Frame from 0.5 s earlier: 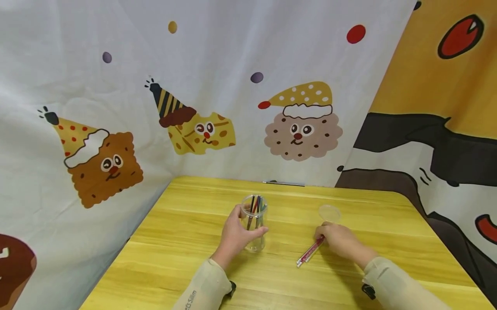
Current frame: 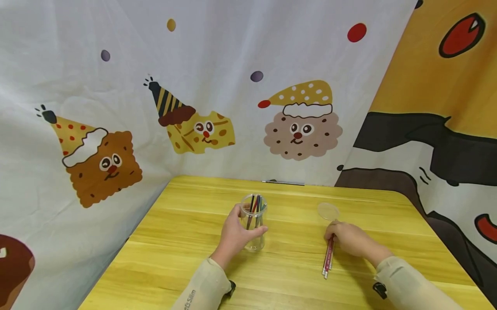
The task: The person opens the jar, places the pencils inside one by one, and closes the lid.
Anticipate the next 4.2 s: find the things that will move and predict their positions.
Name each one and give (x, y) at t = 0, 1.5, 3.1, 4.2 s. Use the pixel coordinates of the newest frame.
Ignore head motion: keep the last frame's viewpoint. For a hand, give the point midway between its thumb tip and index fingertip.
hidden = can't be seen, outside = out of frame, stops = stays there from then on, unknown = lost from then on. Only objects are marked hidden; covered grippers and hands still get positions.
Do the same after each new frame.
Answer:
right hand: (332, 240) (317, 253) unknown

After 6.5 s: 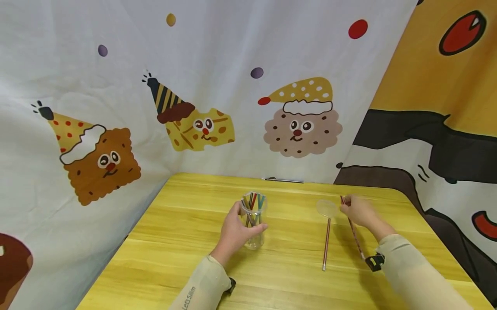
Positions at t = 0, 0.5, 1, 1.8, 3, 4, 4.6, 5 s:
red striped pencil: (353, 227) (289, 173) (264, 202) hidden hidden hidden hidden hidden
red striped pencil: (327, 244) (327, 244) (327, 244) (327, 244) (328, 244) (322, 235) (307, 207) (302, 202)
right hand: (345, 207) (303, 155) (269, 188) (296, 200) (331, 227) (314, 212) (314, 184) (310, 184)

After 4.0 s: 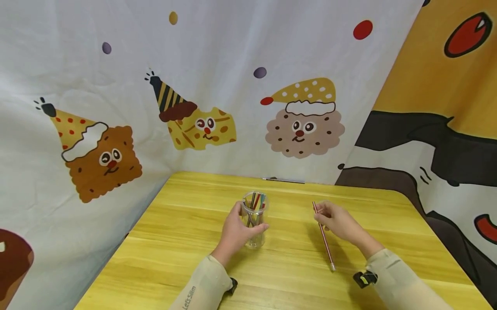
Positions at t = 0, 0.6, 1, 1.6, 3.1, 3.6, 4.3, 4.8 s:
red striped pencil: (323, 236) (309, 208) (304, 203) (301, 205) (283, 188) hidden hidden hidden
right hand: (316, 213) (316, 185) (313, 184) (307, 191) (299, 179) (283, 174) (292, 189) (291, 195)

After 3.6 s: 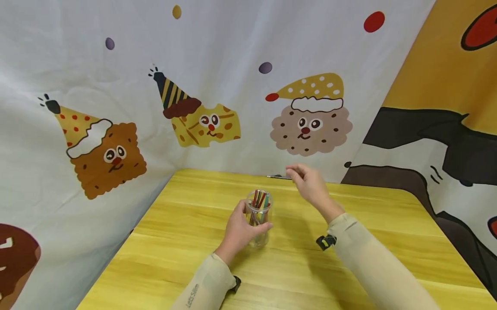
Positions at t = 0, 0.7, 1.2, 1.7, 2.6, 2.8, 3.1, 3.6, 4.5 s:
clear round lid: hidden hidden hidden (336, 209) (336, 209) (336, 209) (336, 209) (336, 209) (277, 181)
black pencil: (287, 177) (288, 179) (287, 185) (291, 204) (279, 172) (284, 175) (261, 209) hidden hidden
right hand: (288, 173) (297, 187) (296, 193) (300, 205) (299, 166) (301, 163) (288, 170) (303, 179) (272, 184)

